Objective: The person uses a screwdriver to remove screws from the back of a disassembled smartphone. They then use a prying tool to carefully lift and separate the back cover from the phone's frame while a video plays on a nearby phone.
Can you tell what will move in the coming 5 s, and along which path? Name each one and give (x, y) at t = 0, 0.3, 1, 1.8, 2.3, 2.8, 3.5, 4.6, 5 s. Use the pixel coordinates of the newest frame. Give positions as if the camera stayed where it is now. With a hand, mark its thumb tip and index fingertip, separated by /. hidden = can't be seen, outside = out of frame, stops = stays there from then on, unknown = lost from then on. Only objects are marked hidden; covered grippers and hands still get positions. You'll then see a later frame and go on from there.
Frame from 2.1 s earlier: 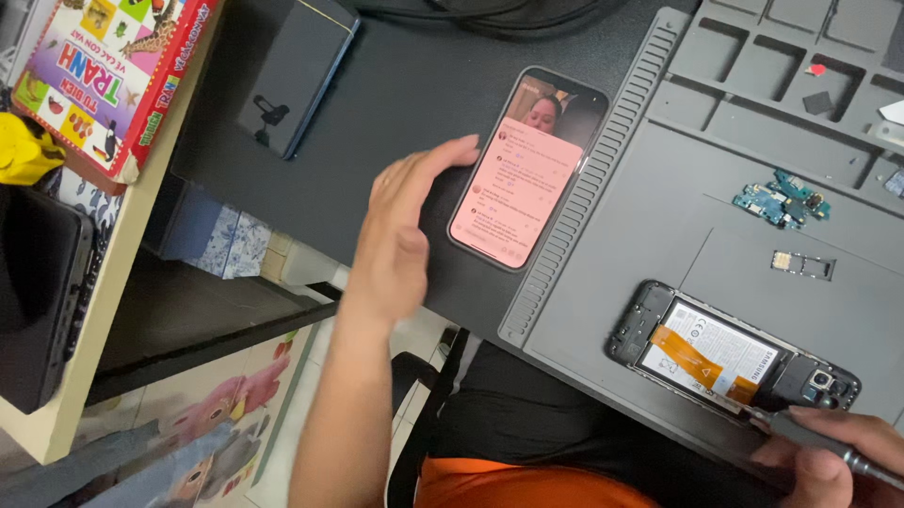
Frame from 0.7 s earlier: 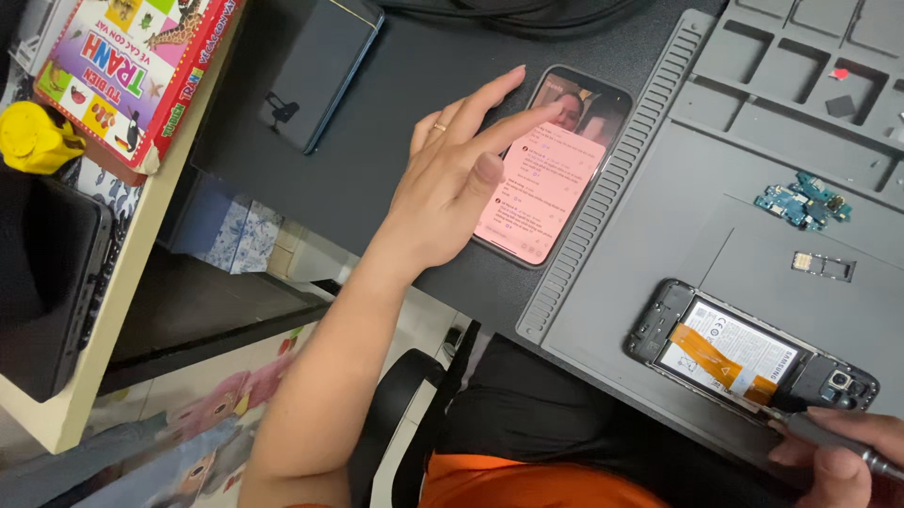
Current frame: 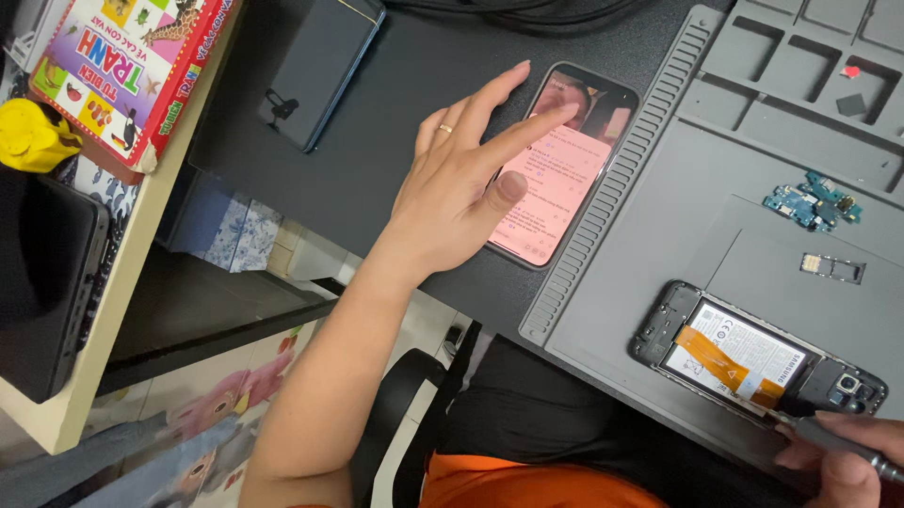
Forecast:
disassembled black smartphone with orange flex cable: (756, 363) (756, 363) (756, 363) (756, 363) (756, 363) (756, 363) (756, 363) (774, 396) (759, 396)
gray precision screwdriver: (845, 447) (846, 441) outside outside outside outside outside outside outside
left hand: (517, 183)/(568, 114) (525, 194)/(575, 127) (527, 302)/(520, 280) (501, 238)/(504, 227) (507, 204)/(517, 201) (513, 229)/(509, 211) (541, 309)/(522, 269) outside/(868, 471) outside/(833, 474)
right hand: (852, 440)/(823, 417) (853, 442)/(828, 414) outside/(865, 404) outside outside outside outside outside outside

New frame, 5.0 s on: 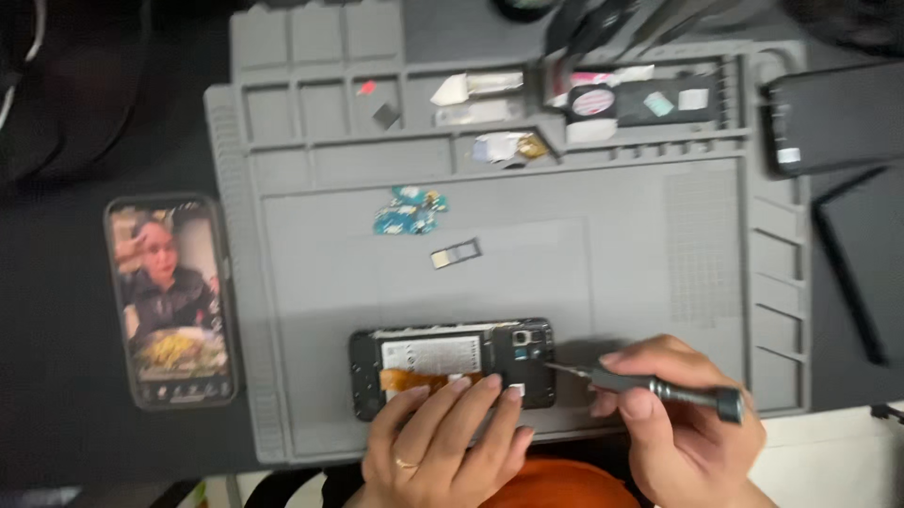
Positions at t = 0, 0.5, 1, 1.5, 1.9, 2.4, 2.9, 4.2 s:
disassembled black smartphone with orange flex cable: (452, 367) (452, 369) (452, 369) (455, 367) (463, 350) (491, 342) (468, 328) (434, 368)
gray precision screwdriver: (650, 387) (646, 411) (600, 451) (646, 355) (650, 327) (679, 332) (716, 330) (621, 377)
left hand: (529, 442)/(517, 402) (517, 445)/(510, 425) (426, 472)/(444, 469) (528, 433)/(495, 404) (532, 402)/(519, 316) (560, 417)/(534, 355) (435, 374)/(392, 285) (512, 409)/(493, 368)
right hand: (634, 392)/(616, 365) (627, 416)/(612, 385) (572, 453)/(566, 423) (658, 360)/(619, 346) (661, 325)/(614, 317) (701, 321)/(655, 321) (747, 318)/(703, 318) (605, 375)/(599, 355)

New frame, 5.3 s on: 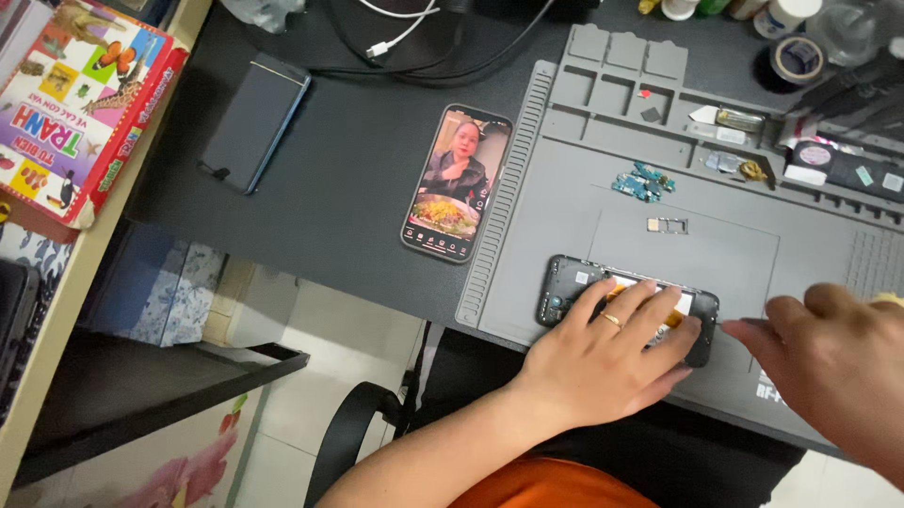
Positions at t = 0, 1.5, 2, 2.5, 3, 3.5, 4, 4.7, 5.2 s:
disassembled black smartphone with orange flex cable: (627, 310) (664, 308) (768, 252) (802, 225) (739, 306) (647, 300) (640, 295) stops
gray precision screwdriver: (770, 327) (866, 334) outside outside outside (838, 292) (795, 271) (752, 352) (752, 355)
left hand: (689, 362)/(689, 323) (667, 319)/(641, 301) (753, 256)/(758, 260) (762, 225)/(784, 214) (712, 295)/(728, 295) (644, 299)/(662, 271) (668, 315)/(673, 297) (672, 336)/(663, 335) (678, 334)/(661, 338)
right hand: (724, 332)/(780, 333) (847, 331)/(855, 315) outside outside outside (799, 289)/(808, 279) (766, 264)/(772, 259) (727, 346)/(720, 342) (725, 348)/(722, 340)

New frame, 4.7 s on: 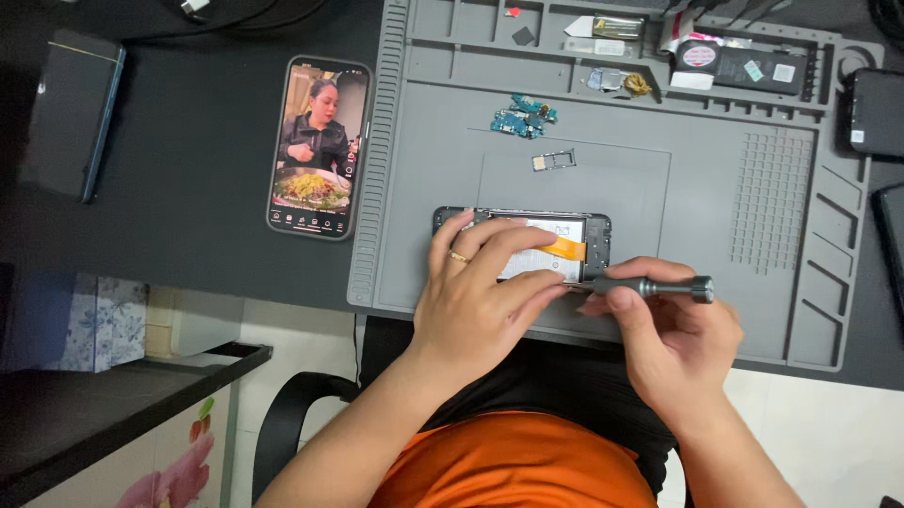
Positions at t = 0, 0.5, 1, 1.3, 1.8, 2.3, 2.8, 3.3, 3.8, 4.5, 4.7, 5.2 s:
disassembled black smartphone with orange flex cable: (521, 248) (523, 247) (524, 248) (524, 248) (525, 248) (523, 249) (520, 254) (520, 254) (523, 253) (555, 244) (606, 286) (580, 271)
gray precision screwdriver: (643, 286) (640, 291) (641, 293) (637, 296) (712, 236) (676, 234) (647, 221) (650, 217) (753, 217) (770, 250) (787, 258) (848, 266)
left hand: (562, 284)/(554, 284) (566, 282)/(552, 288) (564, 281)/(553, 288) (564, 281)/(554, 289) (602, 321)/(581, 253) (603, 325)/(590, 247) (597, 322)/(581, 251) (589, 318)/(577, 256) (590, 316)/(580, 257) (590, 295)/(588, 208) (632, 319)/(611, 298) (538, 234)/(515, 136)
right hand: (618, 285)/(615, 281) (613, 288)/(613, 279) (614, 291)/(614, 280) (607, 293)/(610, 280) (694, 229)/(685, 229) (652, 229)/(653, 218) (629, 222)/(659, 228) (639, 226)/(660, 214) (710, 230)/(721, 211) (749, 250)/(764, 240) (769, 257)/(782, 246) (846, 257)/(841, 250)

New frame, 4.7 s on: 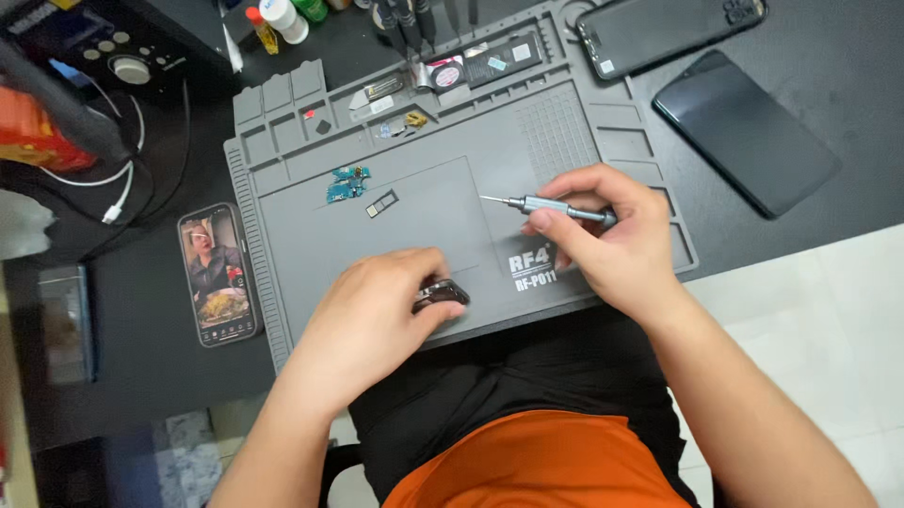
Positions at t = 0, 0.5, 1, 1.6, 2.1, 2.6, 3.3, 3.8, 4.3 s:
disassembled black smartphone with orange flex cable: (424, 294) (408, 289) (381, 288) (373, 289) (372, 289) (360, 295) stops
gray precision screwdriver: (551, 207) (589, 193) (600, 194) (473, 227) (439, 248) (431, 239) (438, 235) (430, 242) (455, 228)
left hand: (460, 310)/(433, 301) (338, 280)/(299, 217) (347, 294)/(292, 244) (417, 313)/(393, 277) (411, 309)/(390, 277) (399, 315)/(375, 284) stops
right hand: (534, 214)/(544, 199) (576, 189)/(583, 182) (569, 189)/(588, 178) (453, 234)/(461, 226) (421, 248)/(422, 239) (413, 246)/(451, 245) (420, 237)/(447, 237) (421, 242)/(452, 242) (431, 242)/(470, 232)

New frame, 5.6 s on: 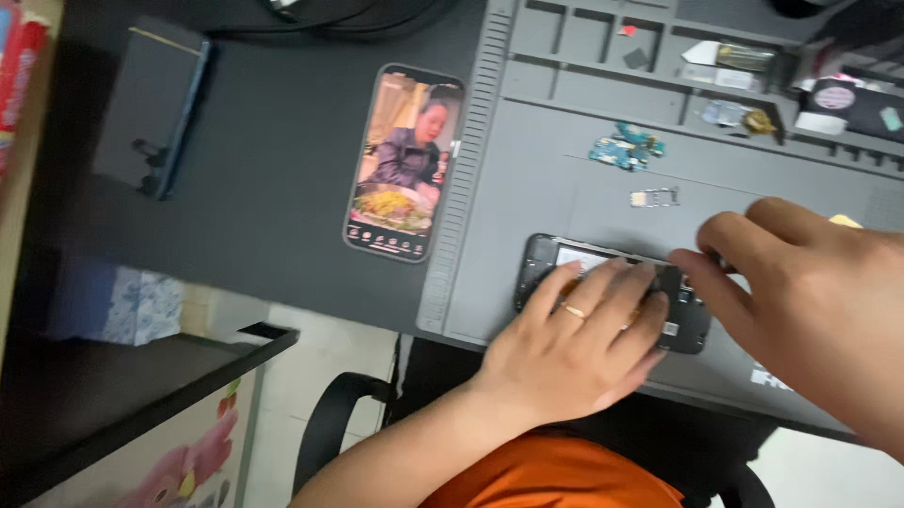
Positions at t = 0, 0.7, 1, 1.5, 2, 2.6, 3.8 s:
right hand: (681, 249)/(726, 267) (716, 255)/(706, 287) (713, 253)/(710, 282) (694, 254)/(696, 270) (701, 269)/(721, 263) (742, 270)/(740, 286) (698, 270)/(705, 251)

